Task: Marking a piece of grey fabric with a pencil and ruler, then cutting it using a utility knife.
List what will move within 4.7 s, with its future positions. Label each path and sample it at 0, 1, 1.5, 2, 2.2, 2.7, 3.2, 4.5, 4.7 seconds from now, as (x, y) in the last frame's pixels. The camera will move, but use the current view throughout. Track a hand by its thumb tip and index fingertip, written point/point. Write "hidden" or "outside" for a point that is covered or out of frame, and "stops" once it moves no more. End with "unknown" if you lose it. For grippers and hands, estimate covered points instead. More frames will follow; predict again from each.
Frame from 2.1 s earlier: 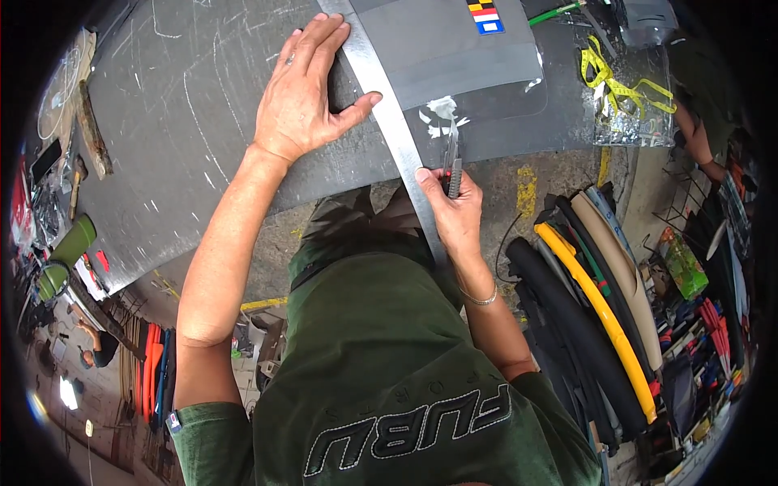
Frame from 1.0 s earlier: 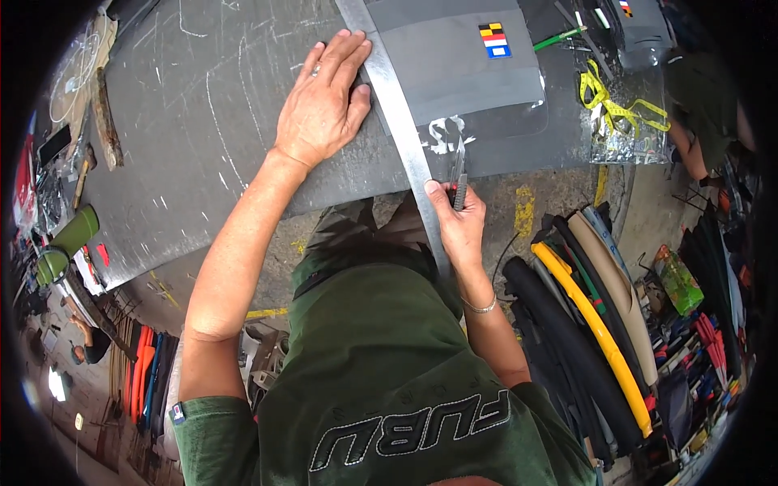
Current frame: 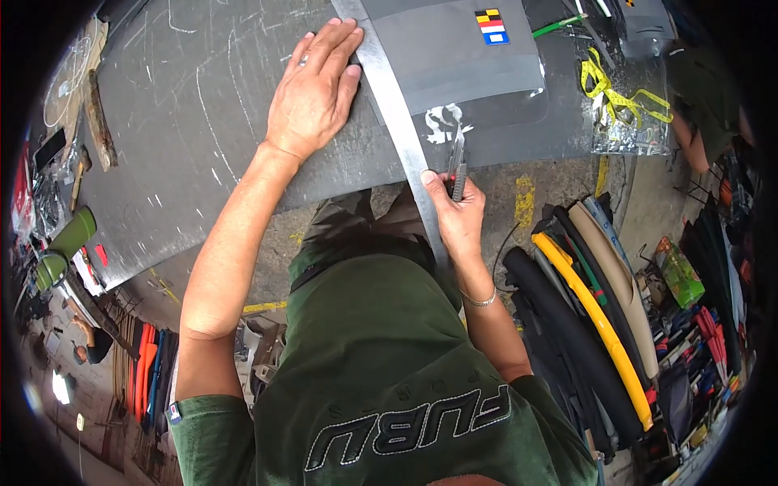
grey utility knife: (459, 175) (459, 172) (459, 173) (460, 173) (459, 171) (457, 166) (474, 166) (425, 134) (422, 135)
left hand: (361, 67)/(367, 30) (356, 72)/(367, 29) (355, 78)/(370, 28) (361, 76)/(371, 28) (345, 79)/(349, 31) (391, 84)/(366, 30) (399, 88)/(369, 25) (392, 103)/(363, 33) (401, 85)/(377, 18)
right hand: (429, 174)/(435, 187) (430, 174)/(433, 183) (428, 174)/(434, 185) (430, 174)/(434, 183) (429, 171)/(435, 183) (431, 169)/(435, 178) (460, 173)/(479, 144) (438, 158)/(433, 106) (440, 159)/(431, 106)

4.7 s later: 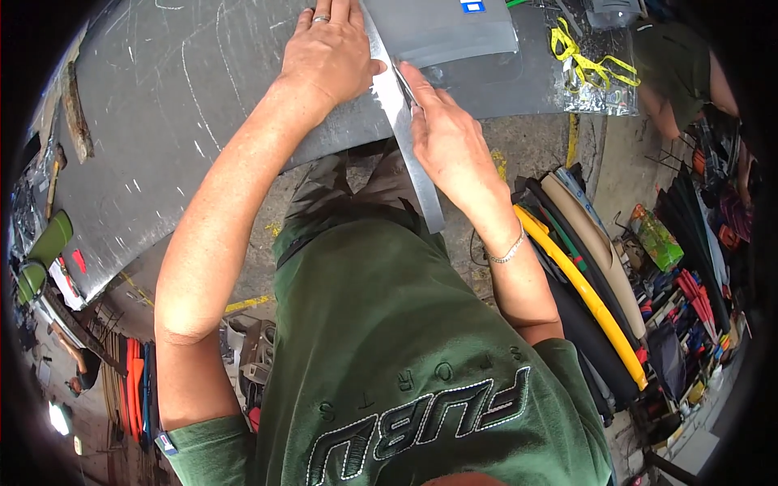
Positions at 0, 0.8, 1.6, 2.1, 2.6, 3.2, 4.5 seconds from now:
grey utility knife: (408, 94) (411, 96) (411, 98) (485, 115) (437, 76) (393, 48) (391, 54)
left hand: (386, 51)/outside (381, 62)/(353, 2) (383, 53)/(363, 2) (379, 56)/(351, 16) (378, 61)/(347, 29) (380, 60)/(354, 28) (378, 63)/(350, 37)
right hand: (426, 115)/(416, 68) (430, 120)/(417, 72) (428, 122)/(418, 74) (511, 125)/(460, 64) outside outside outside

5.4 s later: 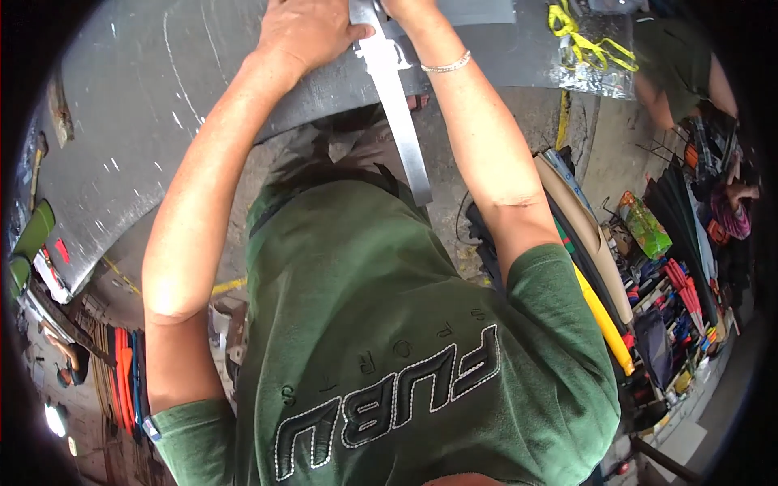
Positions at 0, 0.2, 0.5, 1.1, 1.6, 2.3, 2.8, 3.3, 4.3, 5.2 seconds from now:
long steel ruler: (377, 51) (377, 51) (377, 51) (377, 51) (378, 27) (396, 8) (445, 10) (348, 11) (355, 23) (356, 25)
grey utility knife: outside outside (573, 61) (470, 119) (403, 123) (442, 143) (473, 152) (405, 131) (394, 118) (399, 117)
grey fabric piece with flag patch: (469, 9) (469, 9) (469, 9) outside hidden (297, 16) (411, 7) (425, 8) stops
left hand: (376, 34)/outside (368, 30)/outside (373, 21)/outside outside unknown
right hand: outside outside (569, 71)/(560, 56) (467, 150)/(469, 126) (395, 133)/(408, 124) (431, 134)/(432, 143) (460, 134)/(460, 145) (395, 126)/(409, 123) (378, 118)/(397, 84) (378, 113)/(394, 86)

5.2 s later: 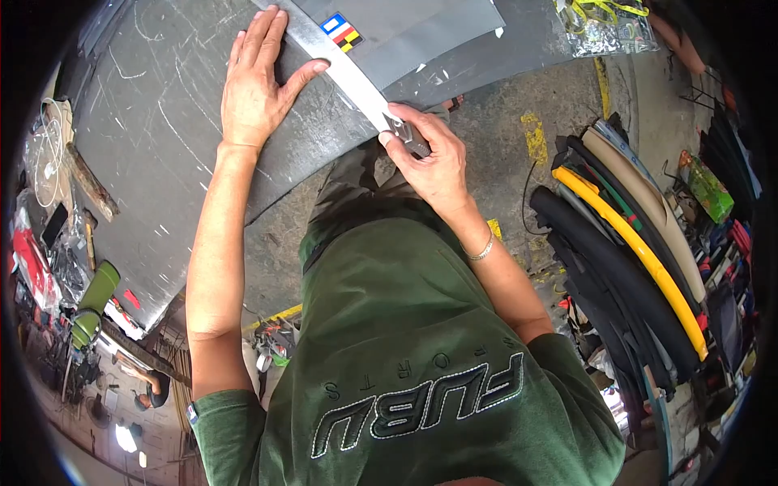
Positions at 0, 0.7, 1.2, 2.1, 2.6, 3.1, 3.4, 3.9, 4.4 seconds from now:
left hand: (330, 64)/(293, 11) (330, 66)/(291, 13) (333, 70)/(288, 16) (295, 53)/(290, 14) (328, 57)/(296, 30) (329, 61)/(296, 28) (341, 74)/(295, 29) stops

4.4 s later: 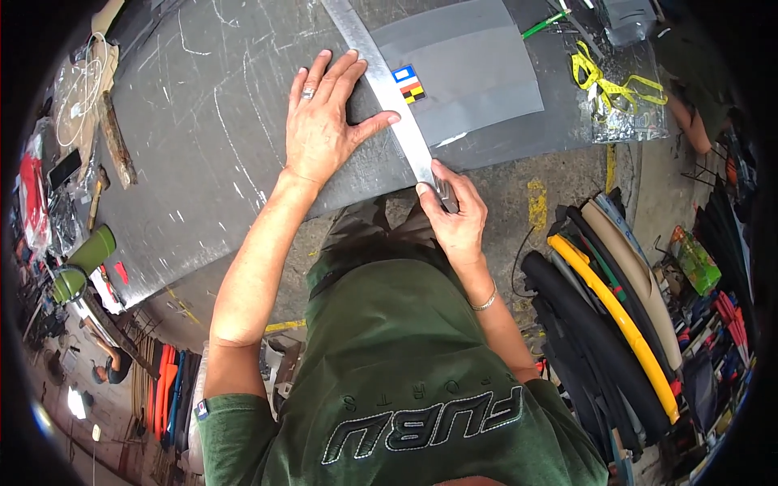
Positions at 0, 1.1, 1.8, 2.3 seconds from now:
long steel ruler: (390, 97) (388, 98) (404, 118) (402, 120)
grey utility knife: (446, 193) (445, 191) (421, 85) (398, 73)
right hand: (429, 187)/(441, 165) (427, 186)/(440, 163) (433, 117)/(442, 67) (416, 96)/(407, 53)

